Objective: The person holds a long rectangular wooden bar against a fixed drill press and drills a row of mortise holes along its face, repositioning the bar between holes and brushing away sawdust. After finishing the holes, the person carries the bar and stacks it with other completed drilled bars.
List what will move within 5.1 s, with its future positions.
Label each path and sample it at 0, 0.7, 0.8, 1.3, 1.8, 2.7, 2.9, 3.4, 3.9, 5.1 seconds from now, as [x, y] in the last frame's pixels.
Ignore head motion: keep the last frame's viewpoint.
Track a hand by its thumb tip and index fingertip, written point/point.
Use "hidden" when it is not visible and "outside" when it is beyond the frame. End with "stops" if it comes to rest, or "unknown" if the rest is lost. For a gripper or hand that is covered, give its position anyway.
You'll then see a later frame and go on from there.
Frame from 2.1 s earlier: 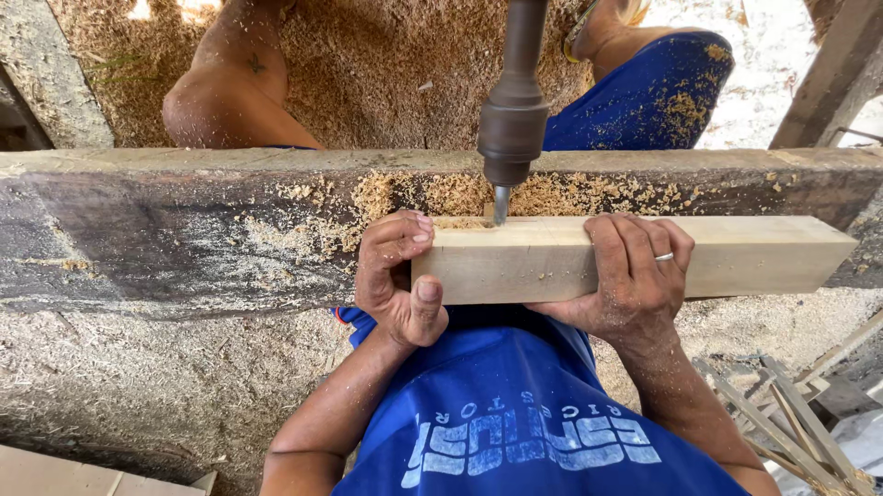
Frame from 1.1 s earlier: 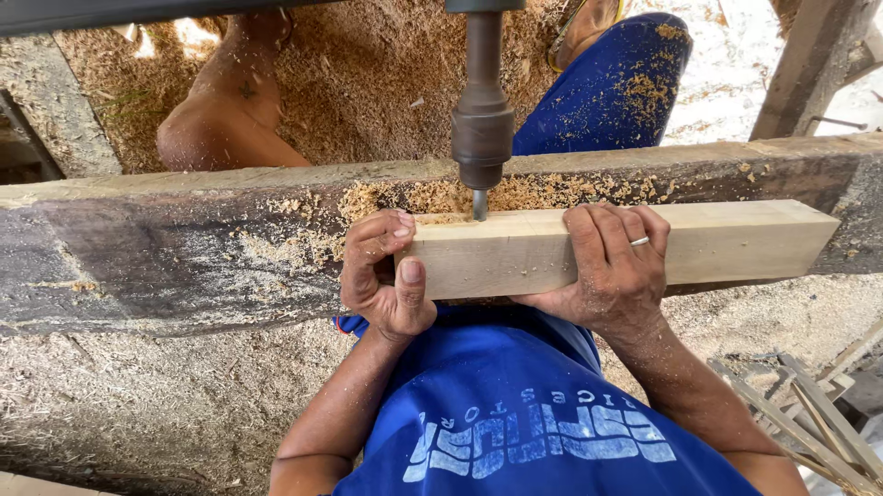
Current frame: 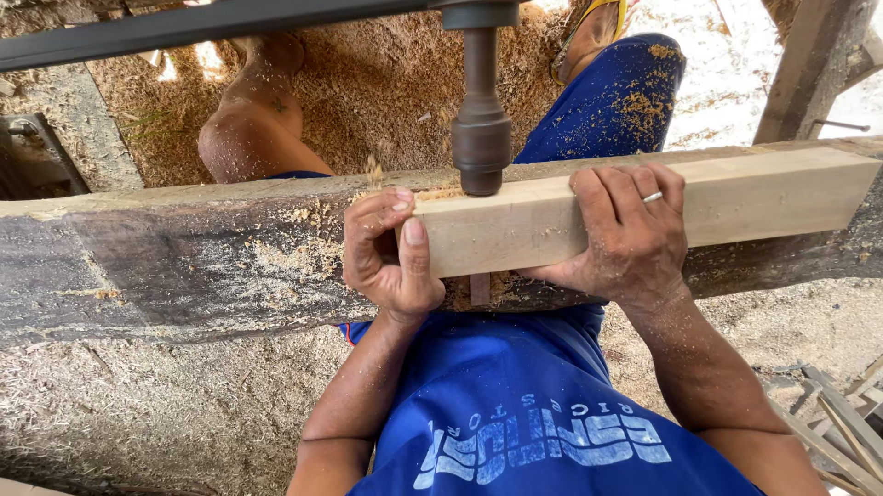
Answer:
long pale rectangular wooden bar: [637, 211] [617, 283] [613, 297] [603, 341] [599, 346] [601, 273] [602, 261] [604, 252] [605, 249] [617, 217]
left hand: [411, 222]/[406, 213] [421, 261]/[417, 259] [421, 275]/[416, 272] [420, 312]/[416, 309] [422, 357]/[408, 317] [393, 338]/[401, 277] [392, 321]/[398, 265] [399, 295]/[399, 254] [401, 286]/[396, 250] [394, 229]/[386, 208]
right hand: [509, 254]/[579, 178] [508, 305]/[568, 240] [503, 317]/[565, 252] [497, 336]/[555, 282] [501, 360]/[558, 287] [508, 317]/[575, 244] [509, 305]/[577, 234] [508, 301]/[577, 225] [501, 299]/[577, 224] [504, 257]/[578, 176]

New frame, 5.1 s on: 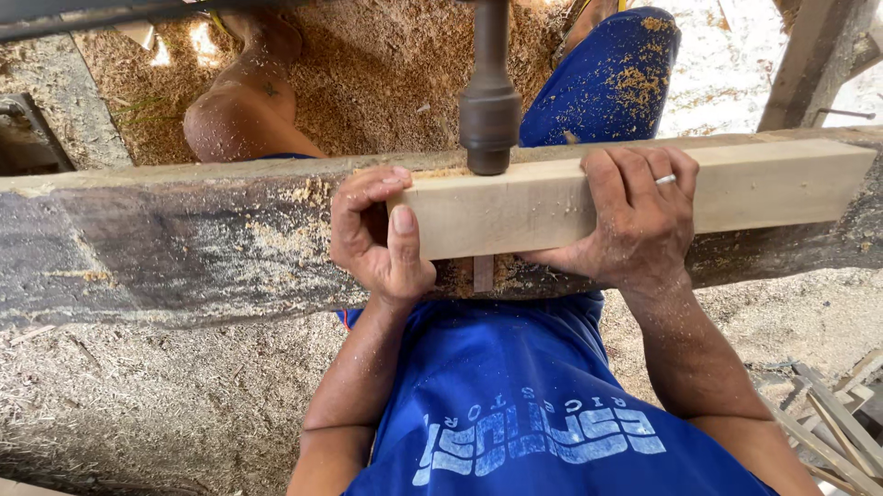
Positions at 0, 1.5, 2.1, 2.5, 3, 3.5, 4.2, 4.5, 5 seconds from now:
long pale rectangular wooden bar: [628, 197] [595, 234] [597, 225] [608, 200] [613, 195] [600, 249] [591, 239] [589, 238] [607, 204]
left hand: [400, 207]/[392, 186] [397, 256]/[388, 235] [392, 244]/[385, 221] [393, 231]/[383, 207] [386, 218]/[377, 192] [396, 274]/[384, 252] [389, 261]/[380, 242] [389, 258]/[379, 240] [396, 231]/[383, 206]
right hand: [510, 241]/[587, 158] [491, 286]/[570, 209] [489, 277]/[570, 201] [496, 256]/[577, 179] [502, 244]/[580, 169] [490, 294]/[566, 221] [484, 290]/[565, 213] [485, 290]/[564, 213] [497, 249]/[577, 179]

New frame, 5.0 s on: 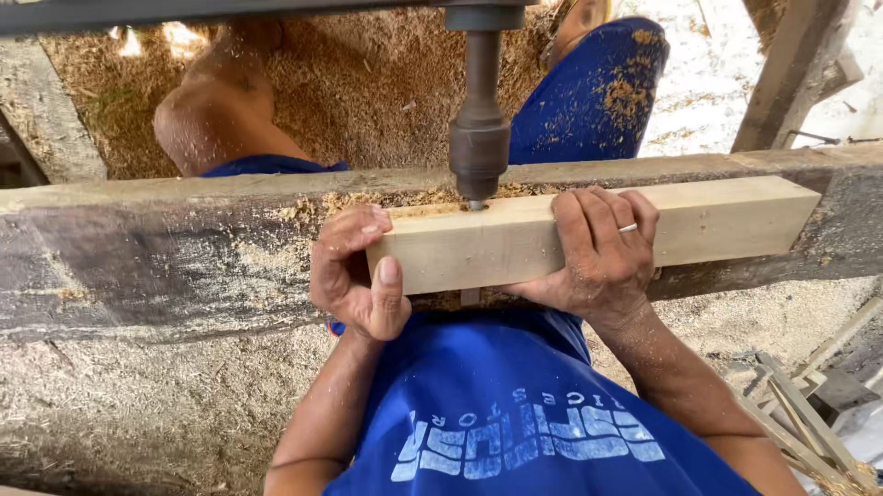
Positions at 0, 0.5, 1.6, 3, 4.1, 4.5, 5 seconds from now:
long pale rectangular wooden bar: [589, 234] [575, 268] [576, 261] [561, 269] [573, 240] [577, 234] [569, 259]
left hand: [386, 260]/[373, 234] [386, 284]/[372, 259] [386, 272]/[373, 253] [367, 282]/[358, 264] [367, 269]/[354, 246] [363, 259]/[353, 236] [371, 275]/[358, 254]
right hand: [483, 268]/[561, 205] [480, 300]/[551, 232] [475, 292]/[554, 225] [465, 311]/[540, 236] [469, 286]/[544, 214] [470, 283]/[544, 207] [470, 294]/[541, 226]

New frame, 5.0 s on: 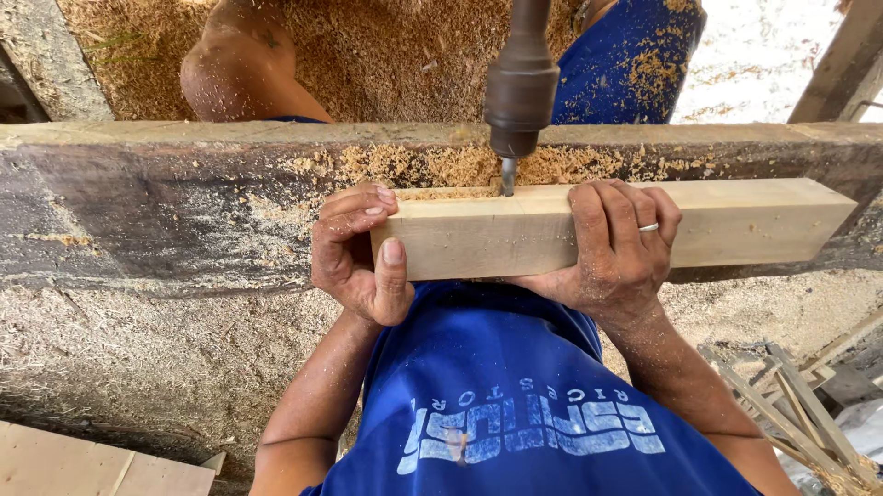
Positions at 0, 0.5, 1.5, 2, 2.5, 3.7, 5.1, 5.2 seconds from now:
long pale rectangular wooden bar: [607, 229] [623, 199] [613, 231] [620, 199] [615, 239] [625, 223] [628, 215] [628, 210]
left hand: [391, 234]/[377, 211] [382, 208]/[372, 184] [391, 232]/[379, 209] [385, 206]/[372, 184] [416, 281]/[396, 225] [422, 253]/[402, 219] [419, 226]/[400, 206] [419, 221]/[400, 201]
right hand: [492, 263]/[576, 192] [496, 238]/[586, 163] [518, 263]/[614, 191] [526, 240]/[623, 159] [525, 281]/[611, 204] [533, 273]/[619, 191] [535, 268]/[624, 185] [537, 265]/[626, 180]

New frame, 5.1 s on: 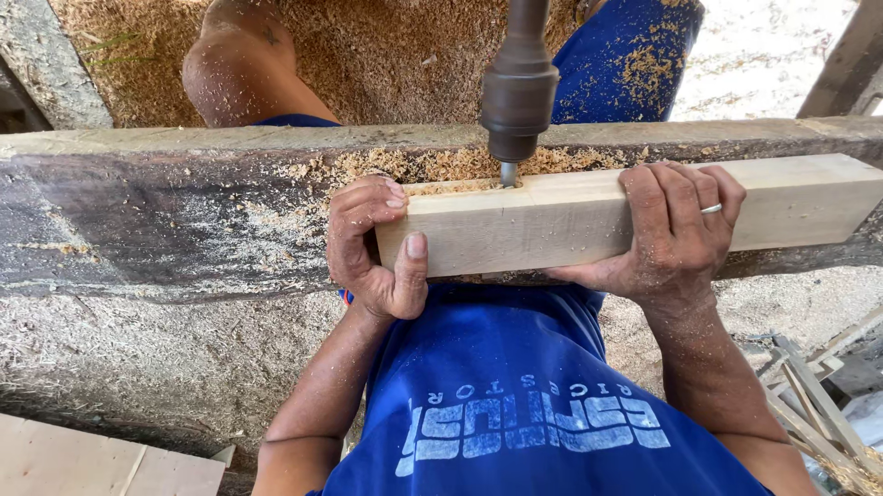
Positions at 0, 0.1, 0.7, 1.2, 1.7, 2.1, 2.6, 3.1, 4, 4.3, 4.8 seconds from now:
long pale rectangular wooden bar: [631, 216] [630, 211] [635, 196] [614, 216] [593, 244] [582, 257] [590, 267] [613, 269] [714, 245] [714, 235] [667, 218]
left hand: [416, 231]/[397, 211] [416, 226]/[397, 205] [411, 202]/[396, 183] [389, 189]/[384, 166] [391, 178]/[392, 158] [403, 182]/[400, 163] [423, 188]/[423, 170] [445, 203]/[445, 188] [499, 224]/[484, 207] [500, 223]/[482, 201] [424, 220]/[418, 204]
right hand: [536, 269]/[627, 184] [538, 265]/[629, 179] [538, 249]/[636, 164] [529, 250]/[625, 181] [540, 272]/[618, 220] [542, 288]/[613, 233] [548, 299]/[620, 243] [570, 305]/[640, 244] [662, 261]/[708, 202] [608, 260]/[689, 198] [561, 260]/[640, 174]

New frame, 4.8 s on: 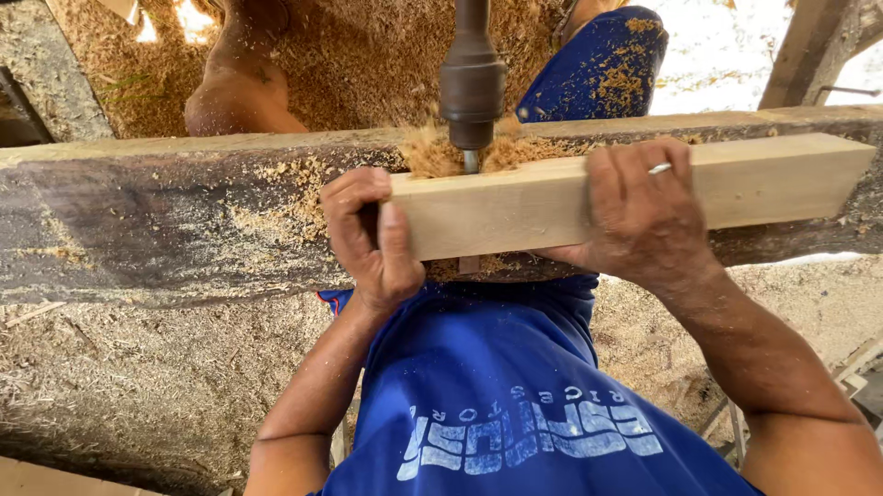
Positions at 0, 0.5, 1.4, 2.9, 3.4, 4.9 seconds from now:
long pale rectangular wooden bar: [624, 194] [580, 192] [572, 201] [587, 194] [684, 201] [575, 204]
left hand: [390, 206]/[382, 189] [346, 194]/[343, 175] [359, 193]/[354, 174] [347, 189]/[346, 174] [456, 189]/[450, 174] [345, 196]/[337, 184]
right hand: [534, 251]/[598, 158] [501, 241]/[558, 154] [513, 244]/[572, 163] [503, 247]/[563, 153] [583, 241]/[653, 157] [494, 253]/[554, 154]

